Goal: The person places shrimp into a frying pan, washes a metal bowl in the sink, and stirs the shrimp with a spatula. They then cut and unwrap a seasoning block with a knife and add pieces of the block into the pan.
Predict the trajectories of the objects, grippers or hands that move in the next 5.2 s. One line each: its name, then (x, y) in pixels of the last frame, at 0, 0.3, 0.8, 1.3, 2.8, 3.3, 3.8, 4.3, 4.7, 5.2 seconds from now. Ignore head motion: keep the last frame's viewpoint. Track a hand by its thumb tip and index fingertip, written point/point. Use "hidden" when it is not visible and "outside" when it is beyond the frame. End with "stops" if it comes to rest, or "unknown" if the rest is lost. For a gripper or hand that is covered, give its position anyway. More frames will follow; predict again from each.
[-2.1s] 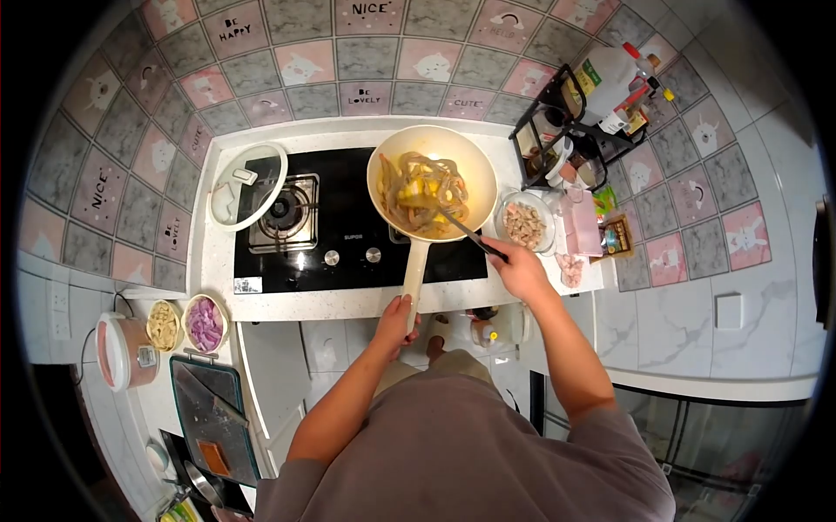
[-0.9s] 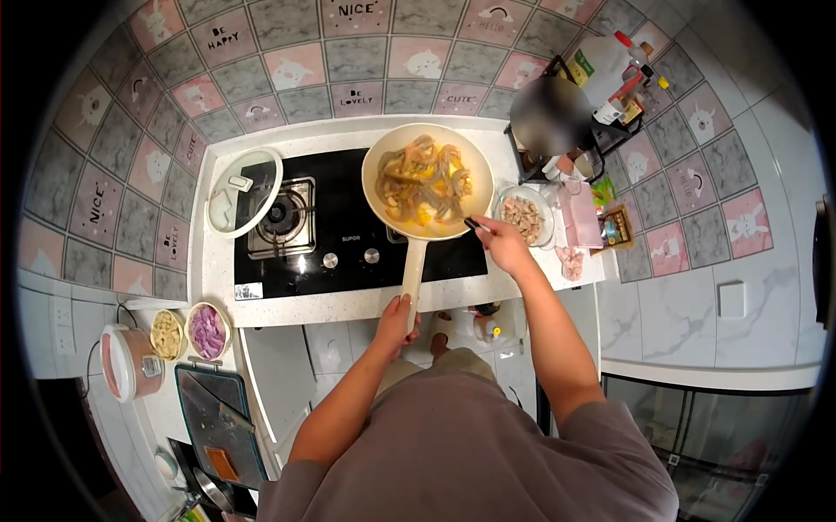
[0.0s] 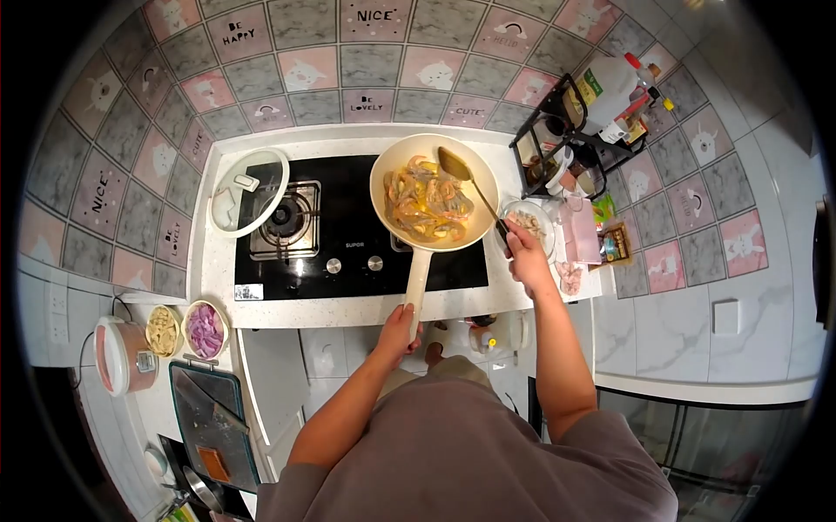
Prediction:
spatula with black handle: (481, 194) (481, 200) (458, 192) (470, 187) (479, 184) (455, 195) (472, 184) (442, 198) (485, 234) (464, 208)
pile of shrimp: (427, 200) (427, 200) (422, 199) (426, 204) (426, 204) (425, 203) (427, 204) (427, 205) (429, 209) (424, 182)
right hand: (507, 236)/(502, 223) (494, 233)/(490, 221) (474, 220)/(475, 207) (485, 226)/(487, 205) (495, 219)/(498, 204) (474, 222)/(475, 209) (482, 224)/(487, 204) (469, 235)/(468, 215) (525, 263)/(518, 240) (487, 240)/(486, 225)

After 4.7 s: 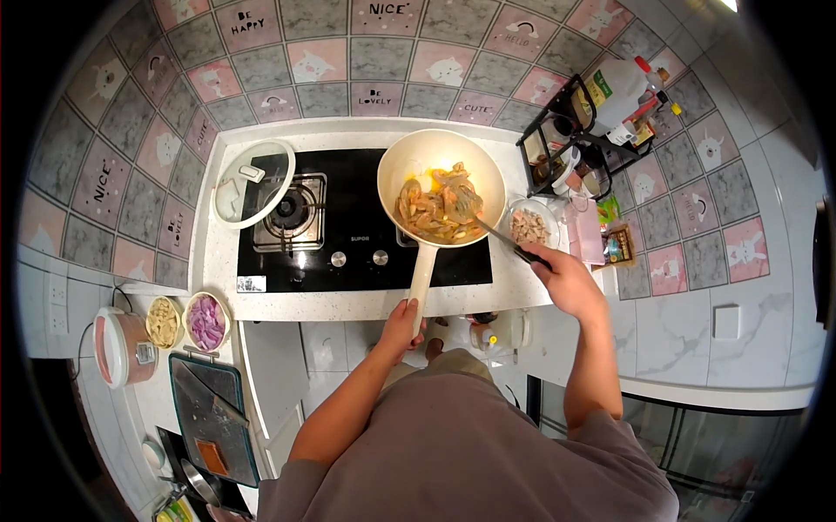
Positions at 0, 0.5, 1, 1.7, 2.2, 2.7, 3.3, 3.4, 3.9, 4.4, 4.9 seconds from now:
spatula with black handle: (494, 231) (473, 205) (500, 201) (512, 213) (473, 199) (510, 199) (473, 204) (474, 194) (522, 210) (517, 203) (485, 215)
pile of shrimp: (439, 205) (433, 177) (436, 190) (428, 199) (420, 191) (426, 203) (418, 182) (418, 183) (428, 201) (431, 200) (423, 190)
right hand: (533, 262)/(526, 239) (495, 237)/(494, 222) (513, 240)/(521, 225) (556, 226)/(560, 240) (506, 221)/(507, 219) (554, 212)/(551, 201) (510, 220)/(507, 218) (512, 217)/(513, 209) (564, 213)/(564, 212) (548, 182)/(553, 186) (523, 210)/(527, 222)

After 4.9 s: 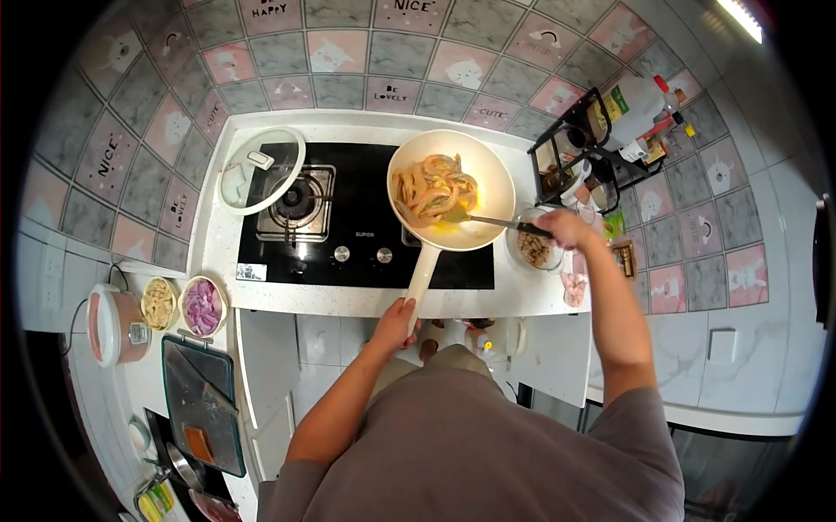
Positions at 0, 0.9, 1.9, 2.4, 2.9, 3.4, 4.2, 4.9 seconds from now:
spatula with black handle: (494, 221) (516, 203) (520, 218) (491, 188) (527, 208) (489, 198) (510, 226) (490, 212)
right hand: (532, 219)/(535, 231) (557, 201)/(559, 194) (554, 209)/(567, 208) (535, 210)/(535, 196) (561, 203)/(572, 199) (521, 215)/(527, 213) (544, 215)/(567, 222) (538, 241)/(531, 224)

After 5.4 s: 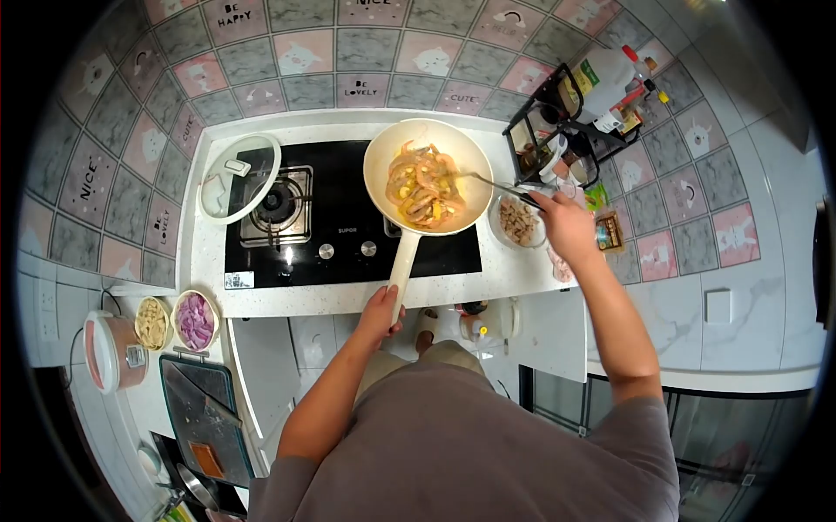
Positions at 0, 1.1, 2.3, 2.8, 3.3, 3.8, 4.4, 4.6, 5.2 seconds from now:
spatula with black handle: (496, 185) (460, 208) (469, 170) (444, 199) (451, 151) (440, 152) (453, 164) (442, 165) (464, 173)
right hand: (543, 216)/(536, 196) (491, 247)/(488, 225) (487, 200)/(484, 191) (478, 232)/(472, 210) (475, 193)/(473, 179) (463, 188)/(461, 174) (480, 204)/(477, 190) (461, 205)/(460, 193) (485, 208)/(484, 191)

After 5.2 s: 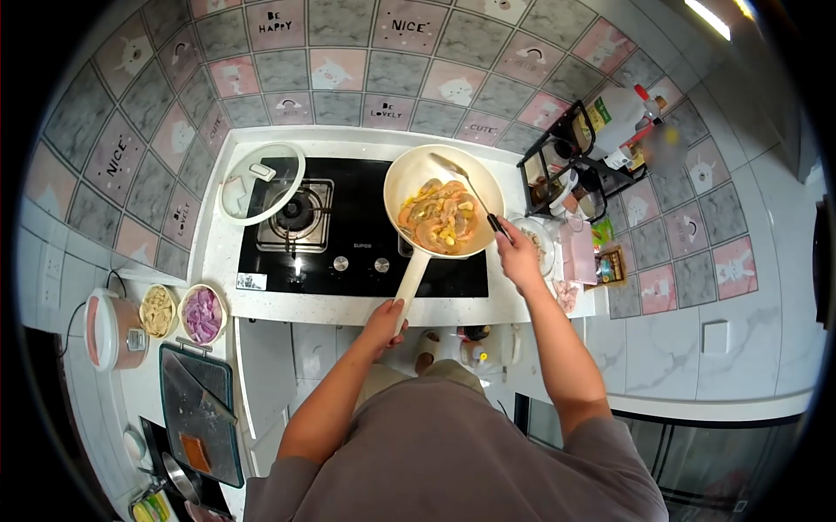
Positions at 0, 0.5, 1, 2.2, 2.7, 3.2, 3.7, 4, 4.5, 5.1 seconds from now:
spatula with black handle: (479, 200) (450, 223) (493, 227) (471, 238) (482, 210) (506, 237) (480, 249) (489, 213) (505, 234) (496, 237)
pile of shrimp: (439, 215) (436, 215) (436, 212) (436, 209) (451, 202) (452, 211) (445, 208) (447, 195) (450, 211) (444, 211)
right hand: (497, 235)/(497, 219) (470, 254)/(468, 231) (531, 256)/(525, 238) (497, 265)/(492, 253) (502, 240)/(502, 226) (540, 272)/(539, 257) (522, 281)/(517, 268) (509, 247)/(510, 236) (534, 262)/(533, 252) (532, 273)/(528, 264)

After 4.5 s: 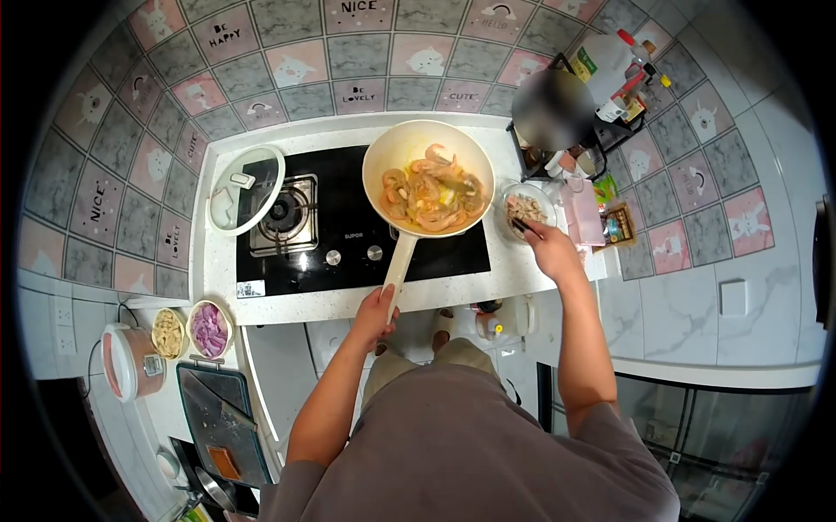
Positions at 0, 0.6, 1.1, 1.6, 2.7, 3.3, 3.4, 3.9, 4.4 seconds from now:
spatula with black handle: (494, 206) (485, 210) (475, 224) (462, 208) (469, 175) (504, 180) (495, 198) (462, 180) (498, 198)
pile of shrimp: (431, 189) (425, 191) (418, 190) (415, 184) (409, 182) (413, 196) (412, 195) (402, 187) (410, 191)
right hand: (528, 232)/(527, 222) (527, 244)/(524, 235) (521, 252)/(517, 242) (515, 239)/(507, 216) (507, 188)/(511, 185) (543, 174)/(541, 168) (535, 176)/(537, 175) (511, 196)/(509, 183) (537, 176)/(547, 172)

